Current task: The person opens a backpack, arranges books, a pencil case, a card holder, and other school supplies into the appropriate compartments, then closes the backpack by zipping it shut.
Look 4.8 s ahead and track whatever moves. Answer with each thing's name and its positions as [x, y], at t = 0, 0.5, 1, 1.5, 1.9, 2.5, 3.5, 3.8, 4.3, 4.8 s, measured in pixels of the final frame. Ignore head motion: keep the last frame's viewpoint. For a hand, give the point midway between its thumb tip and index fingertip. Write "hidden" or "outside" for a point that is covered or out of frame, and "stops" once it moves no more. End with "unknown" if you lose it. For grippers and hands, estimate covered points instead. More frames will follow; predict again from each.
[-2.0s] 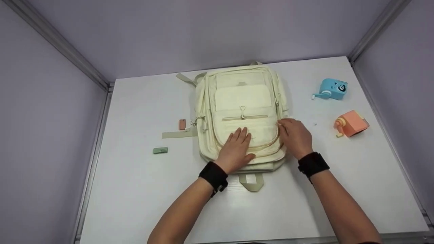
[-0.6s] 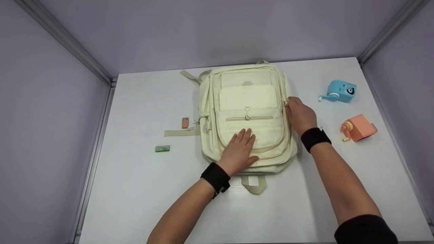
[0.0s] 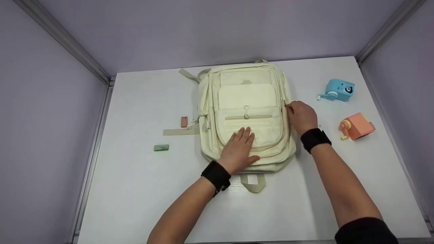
right hand: [287, 107] [288, 112] [288, 112] [290, 118] [291, 125] [290, 127] [292, 140] [291, 146] [286, 155] [285, 153]

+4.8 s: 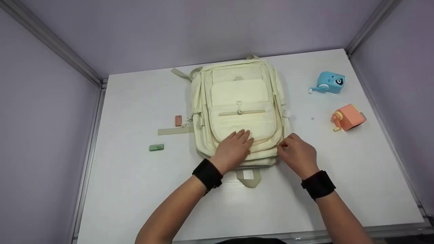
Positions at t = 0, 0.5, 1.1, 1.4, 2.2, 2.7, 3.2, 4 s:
left hand: [253, 144] [249, 145] [248, 144] [248, 145] [228, 148] [228, 148] [230, 149] [219, 153]
right hand: [279, 146] [273, 151] [252, 153] [252, 154] [245, 154] [232, 154] [233, 150] [231, 151]

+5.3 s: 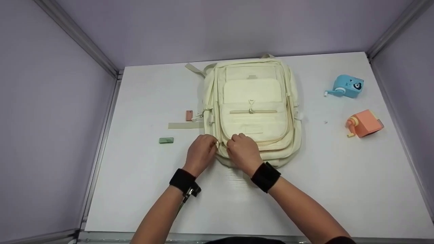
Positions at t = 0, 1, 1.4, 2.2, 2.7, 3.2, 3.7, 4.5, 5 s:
left hand: [217, 143] [213, 128] [213, 123] [212, 124] [213, 120] [211, 106] [212, 102] [227, 123] [240, 149]
right hand: [231, 146] [232, 144] [231, 144] [223, 133] [223, 134] [224, 134] [225, 134] [231, 145] [267, 148]

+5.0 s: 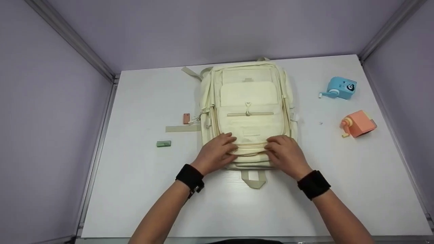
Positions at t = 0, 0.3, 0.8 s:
left hand: [238, 151] [242, 144] [239, 124]
right hand: [264, 150] [269, 140] [278, 124]

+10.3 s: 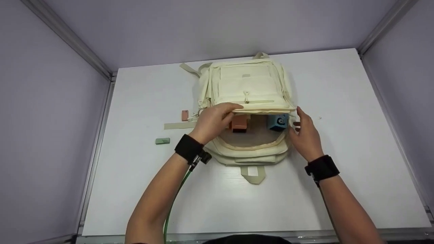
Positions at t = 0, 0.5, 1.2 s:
left hand: [239, 110] [242, 119] [240, 110]
right hand: [293, 116] [280, 124] [279, 118]

